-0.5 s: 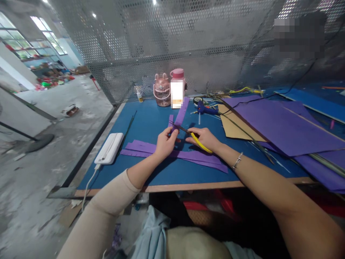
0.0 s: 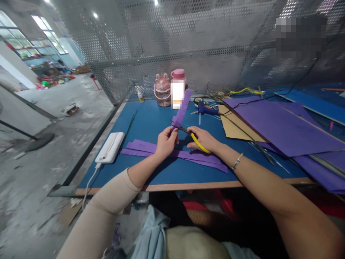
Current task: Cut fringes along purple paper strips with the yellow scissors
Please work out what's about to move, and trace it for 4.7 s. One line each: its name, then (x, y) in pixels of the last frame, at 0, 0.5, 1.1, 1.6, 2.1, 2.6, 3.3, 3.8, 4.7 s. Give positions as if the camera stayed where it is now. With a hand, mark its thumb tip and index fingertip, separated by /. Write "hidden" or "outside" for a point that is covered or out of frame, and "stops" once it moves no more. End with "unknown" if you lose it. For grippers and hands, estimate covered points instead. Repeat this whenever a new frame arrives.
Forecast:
right hand: (184, 147)/(184, 132) (185, 144)/(186, 136) (185, 145)/(186, 134) (186, 149)/(185, 134) (186, 143)/(187, 137) (187, 147)/(186, 134) (189, 148)/(187, 138) stops

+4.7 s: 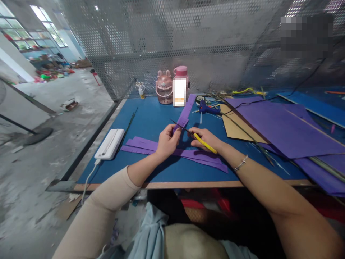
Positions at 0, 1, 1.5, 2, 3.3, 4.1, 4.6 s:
yellow-handled scissors: (196, 137) (196, 136) (196, 136) (197, 136) (197, 133) (188, 132) (188, 132)
purple paper strip: (185, 115) (184, 118) (184, 117) (182, 117) (183, 116) (176, 112) (186, 109)
left hand: (180, 128)/(180, 131) (180, 128)/(182, 131) (179, 128)/(180, 131) (180, 127)/(179, 134) (180, 127)/(181, 132) (172, 121)/(174, 124) (174, 122)/(177, 123)
right hand: (189, 145)/(188, 138) (188, 145)/(188, 135) (188, 141)/(189, 138) (193, 148)/(188, 135) (189, 140)/(191, 138) (179, 139)/(181, 128) (180, 140)/(178, 129)

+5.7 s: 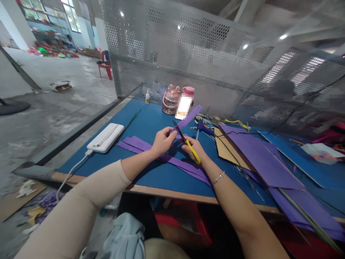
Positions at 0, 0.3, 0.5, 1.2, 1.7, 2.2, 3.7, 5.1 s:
purple paper strip: (185, 122) (184, 122) (185, 123) (183, 125) (186, 123) (186, 123) (184, 121) (176, 123)

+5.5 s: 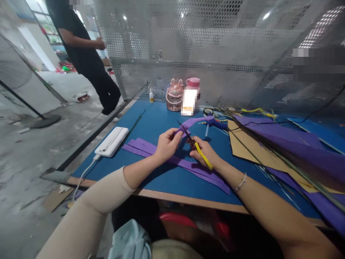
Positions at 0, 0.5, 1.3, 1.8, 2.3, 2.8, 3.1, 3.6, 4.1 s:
right hand: (189, 155)/(187, 145) (198, 155)/(187, 149) (189, 149)/(189, 150) (193, 156)/(187, 148) (189, 150)/(190, 149) (197, 159)/(187, 148) (193, 154)/(188, 149) (189, 148)/(190, 148) (197, 158)/(187, 147)

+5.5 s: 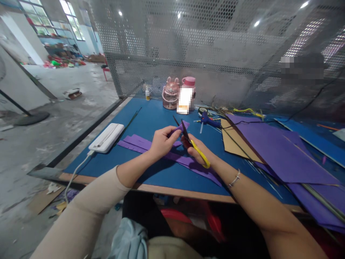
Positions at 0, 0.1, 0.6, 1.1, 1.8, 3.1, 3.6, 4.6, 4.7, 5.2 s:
yellow-handled scissors: (192, 142) (192, 142) (191, 141) (192, 141) (195, 138) (202, 136) (200, 136) (199, 144) (198, 146) (195, 149)
purple paper strip: (182, 127) (182, 127) (180, 125) (179, 127) (180, 125) (176, 127) (168, 140) (170, 149) (170, 151) (172, 153)
left hand: (180, 131)/(181, 133) (180, 131)/(181, 133) (178, 129)/(179, 133) (179, 130)/(179, 133) (181, 128)/(180, 135) (172, 146)/(168, 146) (194, 129)/(188, 133) (175, 133)/(177, 136) (177, 135)/(178, 139) (182, 141)/(181, 147)
right hand: (188, 150)/(181, 142) (188, 149)/(182, 144) (184, 149)/(183, 142) (190, 152)/(181, 142) (187, 141)/(187, 141) (195, 137)/(192, 134) (191, 140)/(190, 138) (191, 155)/(192, 143) (190, 157)/(190, 144) (187, 161)/(187, 145)

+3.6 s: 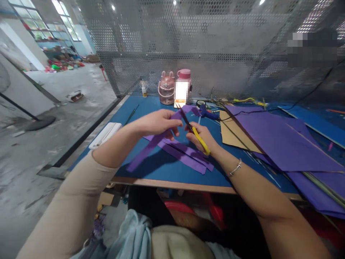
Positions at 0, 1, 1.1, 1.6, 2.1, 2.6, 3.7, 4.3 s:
yellow-handled scissors: (194, 130) (195, 138) (194, 140) (190, 144) stops
purple paper strip: (161, 136) (166, 145) (166, 147) (167, 149) stops
left hand: (186, 124)/(181, 129) (170, 129)/(172, 132) (172, 131)/(174, 135) (176, 136)/(176, 142) (175, 137)/(176, 145) (174, 136)/(174, 142) (175, 138)/(174, 145) (176, 138)/(175, 147)
right hand: (184, 135)/(185, 133) (187, 149)/(188, 138) (186, 152)/(187, 139) (183, 156)/(183, 141) (182, 152)/(183, 142) (181, 159)/(183, 139) (182, 158)/(184, 139) (182, 152)/(183, 142)

